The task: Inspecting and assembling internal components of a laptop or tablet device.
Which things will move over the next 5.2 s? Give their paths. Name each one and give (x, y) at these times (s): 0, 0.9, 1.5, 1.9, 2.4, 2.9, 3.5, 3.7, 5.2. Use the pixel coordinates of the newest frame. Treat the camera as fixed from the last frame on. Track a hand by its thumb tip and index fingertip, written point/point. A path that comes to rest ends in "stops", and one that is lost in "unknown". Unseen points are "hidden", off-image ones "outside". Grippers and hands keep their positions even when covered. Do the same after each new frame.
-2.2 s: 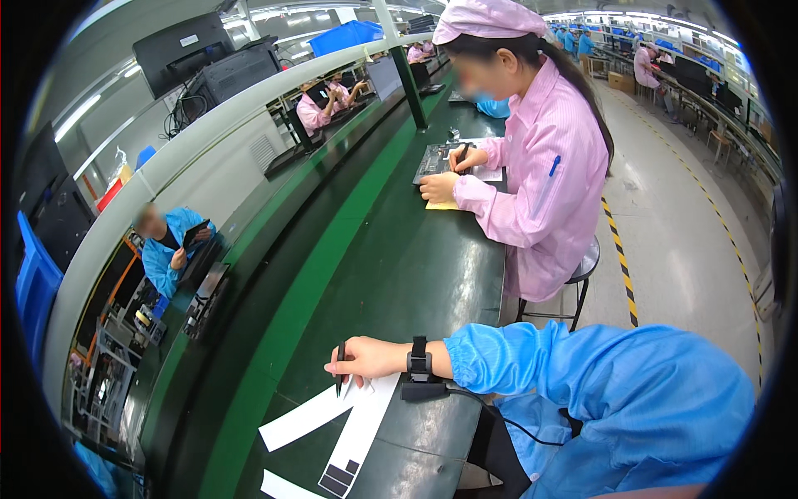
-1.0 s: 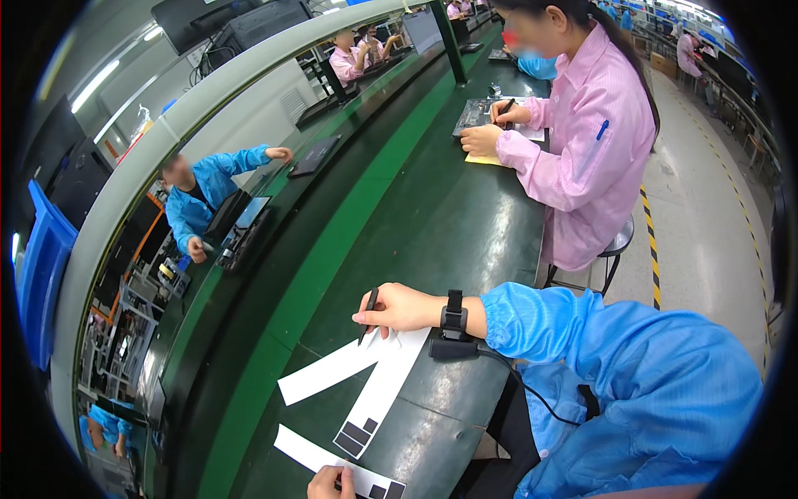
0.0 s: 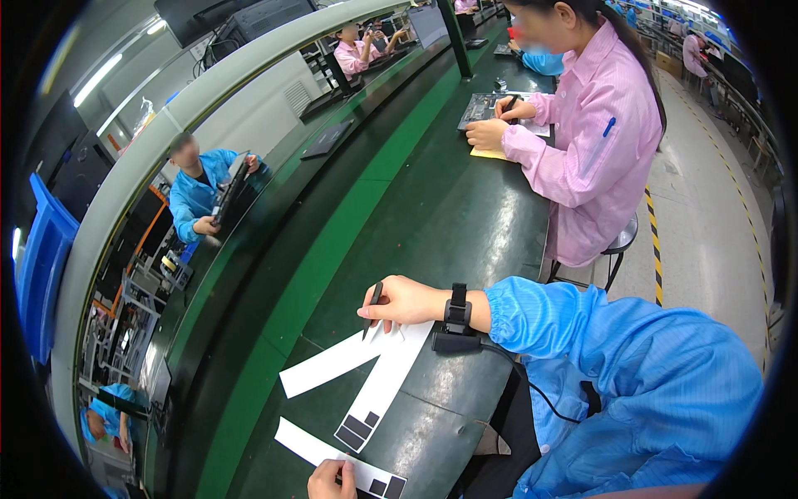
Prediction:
black tweezers: (373, 309) (373, 309) (374, 311) (374, 312) (374, 313) (376, 308) (371, 318) (372, 335) (381, 385)
left hand: (347, 464)/(347, 465) (347, 463)/(347, 465) (348, 464)/(347, 465) (349, 463)/(349, 464) (351, 466)/(347, 463) (348, 461)/(348, 463) (397, 449)/(373, 418) (407, 447)/(376, 415) (419, 446)/(385, 415)

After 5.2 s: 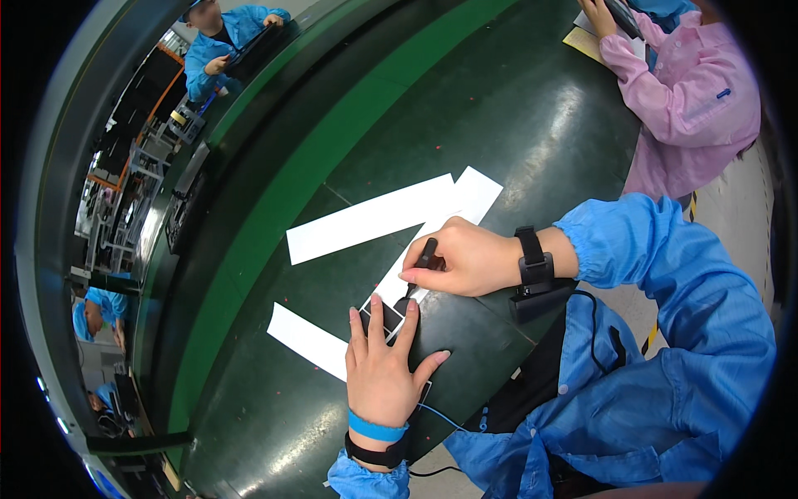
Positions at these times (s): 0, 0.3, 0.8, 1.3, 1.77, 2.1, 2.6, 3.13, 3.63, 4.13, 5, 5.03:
black tweezers: (420, 267) (421, 266) (424, 262) (424, 229) (422, 232) (424, 232) (424, 231) (425, 232) (422, 224) (422, 204) (415, 207) (415, 205)
narrow white backing strip with black stickers: (334, 356) (334, 356) (334, 356) (334, 356) (334, 356) (334, 356) (334, 356) (334, 356) (347, 363) (344, 365) (370, 384) (370, 384)
wide white backing strip with black stickers: (426, 249) (428, 249) (423, 250) (423, 258) (417, 265) (414, 266) stops
small black sticker: (400, 304) (400, 304) (406, 303) (402, 291) (406, 293) (408, 292) (408, 292) (408, 292) (406, 283) (407, 261) stops
left hand: (441, 355)/(411, 307) (440, 357)/(410, 308) (438, 359)/(410, 310) (432, 356)/(411, 310) (408, 347)/(392, 313) (416, 353)/(393, 308) (418, 354)/(398, 308) (419, 357)/(391, 308) (386, 364)/(329, 329) (368, 382)/(317, 331) (347, 352)/(315, 323) (350, 352)/(315, 321)
right hand: (411, 277)/(411, 272) (410, 277)/(411, 273) (411, 275)/(411, 270) (409, 236)/(411, 243) (408, 239)/(412, 241) (409, 240)/(416, 245) (409, 238)/(416, 246) (408, 238)/(416, 244) (408, 230)/(414, 233) (410, 203)/(415, 192) (403, 210)/(408, 208) (403, 210)/(409, 208)

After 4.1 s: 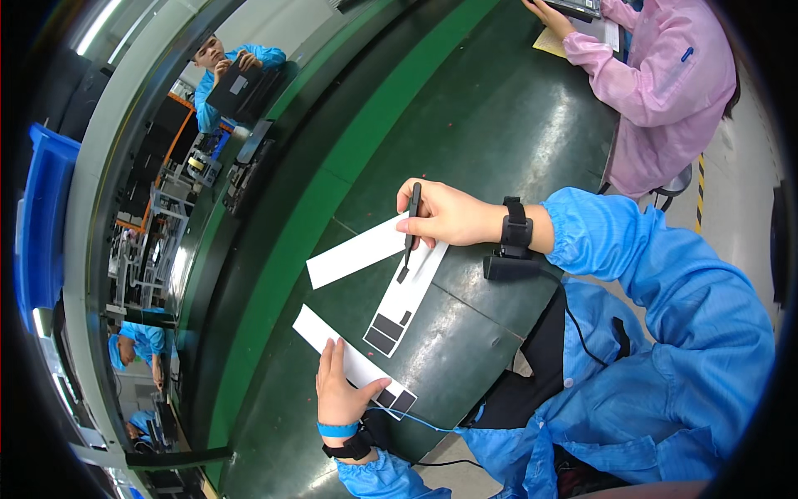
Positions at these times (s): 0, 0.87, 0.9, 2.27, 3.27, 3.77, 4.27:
left hand: (385, 383)/(337, 342) (365, 358)/(335, 335) stops
right hand: (398, 226)/(404, 214) (395, 231)/(401, 229) (396, 231)/(402, 229) (396, 221)/(390, 189) (390, 217)/(387, 202) stops

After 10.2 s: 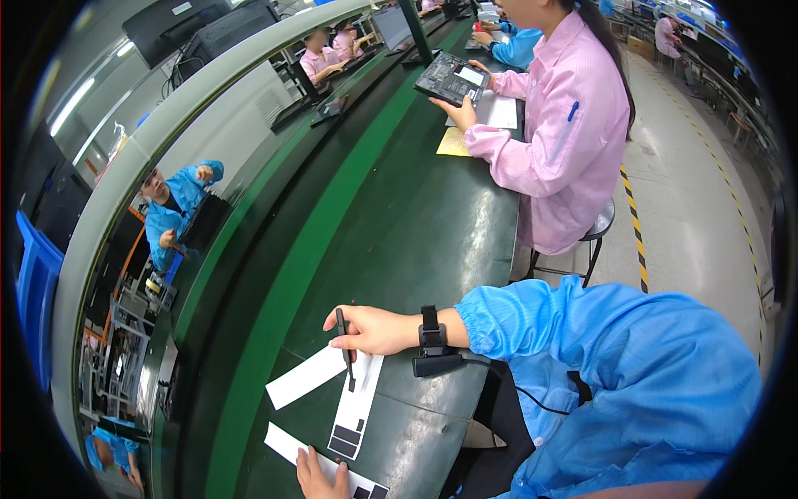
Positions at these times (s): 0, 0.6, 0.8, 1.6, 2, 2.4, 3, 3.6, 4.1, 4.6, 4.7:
black tweezers: (344, 341) (346, 343) (345, 343) (343, 343) (344, 343) (343, 344) (340, 344) (336, 296) (365, 203) (382, 208) (386, 207)
open laptop chassis: (453, 80) (453, 80) (453, 80) (453, 80) (453, 80) (453, 80) (453, 80) (453, 80) (453, 80) (341, 150) (343, 154)
small black sticker: (352, 384) (353, 385) (353, 385) (351, 386) (353, 386) (351, 386) (349, 388) (333, 339) (344, 233) hidden hidden

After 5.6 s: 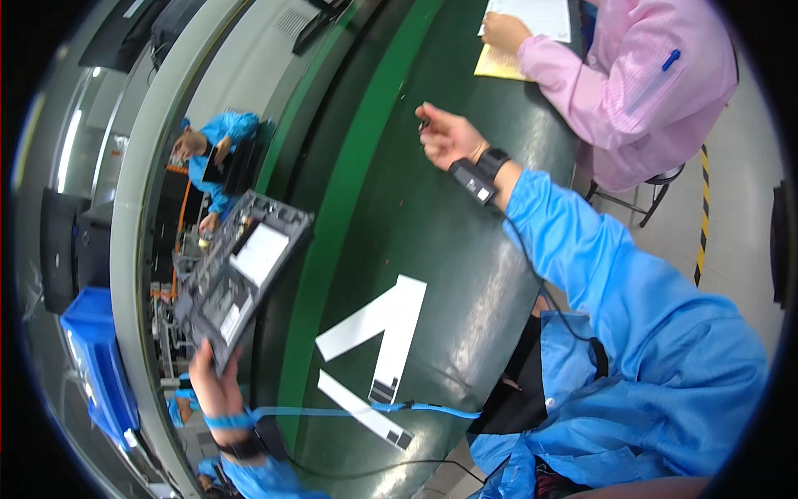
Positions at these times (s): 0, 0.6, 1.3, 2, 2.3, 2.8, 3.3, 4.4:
black tweezers: (424, 125) (427, 131) (396, 245) (423, 330) (423, 330) (423, 329) (422, 329) hidden
open laptop chassis: (243, 277) (453, 394) (452, 388) (462, 388) stops
small black sticker: hidden hidden (403, 284) (413, 369) (412, 370) (413, 367) (412, 368) hidden
left hand: (201, 343)/(207, 333) (432, 451)/(433, 438) (437, 429)/(431, 447) (432, 394)/(421, 405) (437, 398)/(423, 403) (438, 403)/(425, 388) (440, 401)/(425, 395) (450, 406)/(427, 368)
right hand: (427, 104)/(420, 113) (425, 116)/(416, 125) (383, 238)/(392, 239) (413, 347)/(428, 338) stops

